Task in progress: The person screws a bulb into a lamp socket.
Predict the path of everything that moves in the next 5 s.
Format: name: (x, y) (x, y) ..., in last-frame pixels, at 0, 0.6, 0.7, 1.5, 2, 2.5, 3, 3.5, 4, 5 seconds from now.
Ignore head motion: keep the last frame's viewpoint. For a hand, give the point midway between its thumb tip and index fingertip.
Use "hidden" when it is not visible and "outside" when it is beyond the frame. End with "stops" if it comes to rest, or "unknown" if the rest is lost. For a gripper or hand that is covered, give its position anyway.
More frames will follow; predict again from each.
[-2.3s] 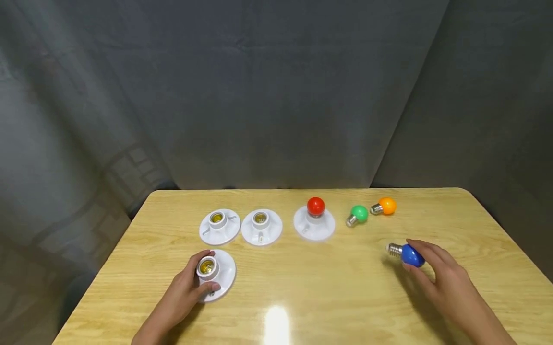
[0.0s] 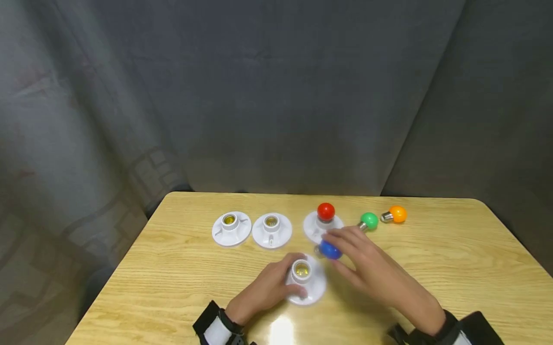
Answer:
blue light bulb: (328, 250) (322, 250) (323, 251) (323, 258) stops
white lamp socket: (304, 277) (317, 276) (319, 276) stops
left hand: (310, 277) (324, 270) (325, 270) stops
right hand: (327, 251) (321, 255) (322, 255) (321, 263) (318, 267) (323, 267) (323, 266) (323, 265) (322, 267) (319, 266)

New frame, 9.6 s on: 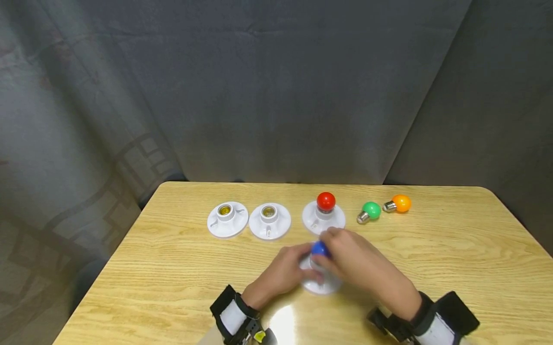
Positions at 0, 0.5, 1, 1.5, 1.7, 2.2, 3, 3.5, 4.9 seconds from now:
blue light bulb: (320, 250) (321, 249) (321, 249) (320, 249) (320, 249) (320, 248) (317, 247) (314, 247) (301, 239)
white lamp socket: (321, 272) (321, 272) (321, 272) (320, 272) (320, 272) (320, 271) (317, 268) (315, 265) (303, 256)
left hand: (330, 264) (331, 264) (330, 264) (331, 265) (331, 265) (330, 265) (325, 261) (322, 257) (307, 251)
right hand: (322, 258) (321, 258) (322, 257) (322, 257) (321, 257) (320, 256) (320, 253) (323, 242) (351, 207)

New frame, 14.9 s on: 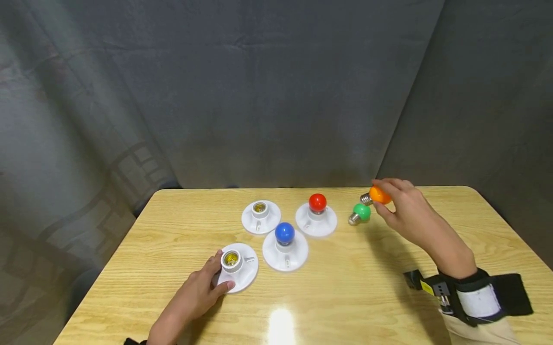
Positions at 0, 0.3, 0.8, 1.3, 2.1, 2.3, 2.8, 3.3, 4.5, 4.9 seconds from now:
white lamp socket: (234, 265) (238, 270) (245, 276) (256, 287) (281, 301) (287, 303) (300, 301) (308, 300) (321, 291) (321, 292)
orange light bulb: (378, 196) (376, 195) (373, 196) (368, 199) (363, 203) (362, 205) (355, 212) (348, 220) (339, 242) (333, 253)
left hand: (230, 272) (233, 275) (240, 282) (254, 292) (277, 305) (282, 305) (296, 305) (302, 300) (316, 291) (316, 291)
right hand: (379, 195) (377, 196) (374, 197) (369, 200) (363, 206) (362, 208) (354, 215) (348, 224) (337, 250) (333, 263)

